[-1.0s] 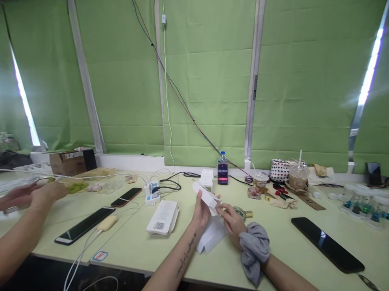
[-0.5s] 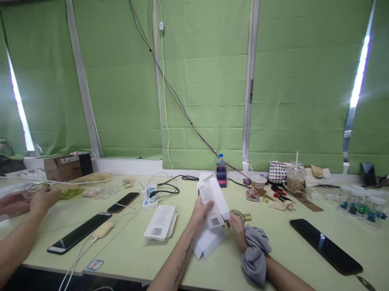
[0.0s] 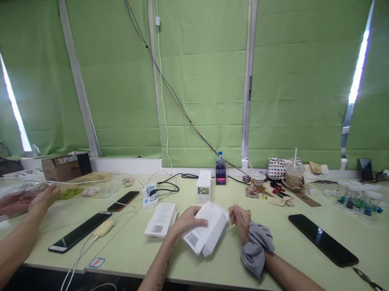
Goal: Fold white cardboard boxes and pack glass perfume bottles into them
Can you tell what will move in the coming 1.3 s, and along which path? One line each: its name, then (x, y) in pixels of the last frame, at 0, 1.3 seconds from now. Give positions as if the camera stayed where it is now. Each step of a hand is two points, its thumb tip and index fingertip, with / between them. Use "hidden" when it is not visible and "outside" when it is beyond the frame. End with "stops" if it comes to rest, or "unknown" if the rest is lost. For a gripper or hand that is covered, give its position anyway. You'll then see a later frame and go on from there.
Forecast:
white cardboard perfume box: (204, 226) (165, 233)
white cardboard insert: (216, 237) (176, 232)
left hand: (209, 225)/(208, 218) (153, 225)/(149, 210)

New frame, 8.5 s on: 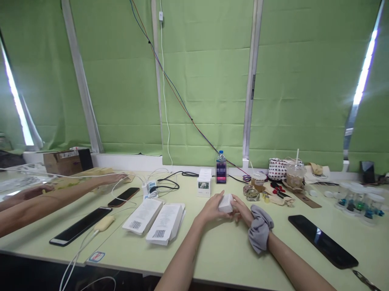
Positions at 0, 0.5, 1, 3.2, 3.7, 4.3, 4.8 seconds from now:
white cardboard perfume box: (226, 204) (225, 206) (225, 200) (213, 189) (214, 194) (211, 195) (219, 196)
left hand: (231, 219)/(226, 192) (229, 222)/(228, 196) (228, 213)/(223, 192) (221, 195)/(207, 181) (203, 185)/(214, 187) (198, 186)/(213, 187) (219, 191)/(213, 189)

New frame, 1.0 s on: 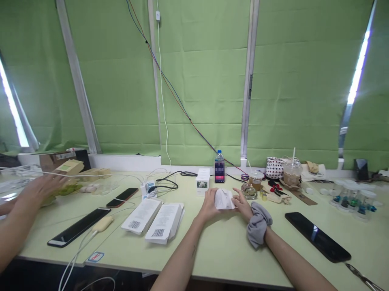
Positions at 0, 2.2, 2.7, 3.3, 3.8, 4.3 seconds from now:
white cardboard perfume box: (224, 200) (211, 188) (212, 194) (210, 195) (217, 195) (211, 205)
left hand: (227, 212)/(221, 191) (219, 194)/(206, 181) (202, 185)/(212, 187) (197, 186)/(212, 186) (217, 190)/(212, 189) (207, 196)/(202, 193)

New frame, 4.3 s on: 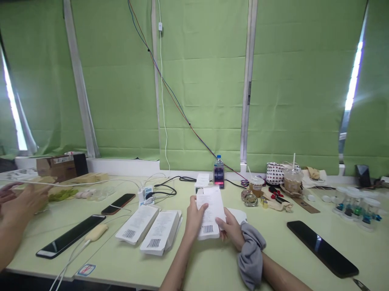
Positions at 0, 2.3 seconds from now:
white cardboard perfume box: (210, 213) (188, 237)
left hand: (206, 203)/(201, 200) (227, 228)/(223, 203)
right hand: (215, 216)/(213, 213) (244, 205)/(244, 198)

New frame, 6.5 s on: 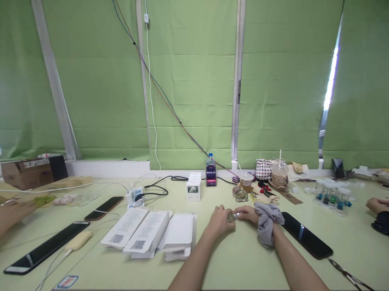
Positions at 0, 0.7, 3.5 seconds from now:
white cardboard perfume box: (193, 190) (193, 190) (211, 196)
round glass perfume bottle: (229, 217) (226, 205) (247, 198)
left hand: (233, 225)/(233, 215) (230, 210)/(229, 198) (215, 194)/(206, 189)
right hand: (235, 208)/(233, 207) (233, 212)/(232, 212) (229, 200)/(225, 200)

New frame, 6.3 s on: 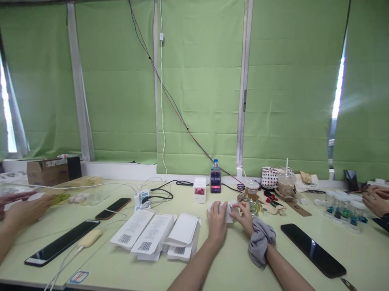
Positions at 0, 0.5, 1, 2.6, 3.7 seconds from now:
white cardboard perfume box: (224, 212) (225, 211) (230, 210) (227, 202) (218, 201)
left hand: (222, 216)/(227, 203) (221, 217)/(226, 203) (220, 217)/(226, 201) (229, 212)/(220, 191) (215, 198)/(216, 200)
right hand: (231, 212)/(233, 209) (231, 215)/(231, 211) (236, 208)/(240, 212) (238, 205)/(237, 200) (231, 212)/(229, 204)

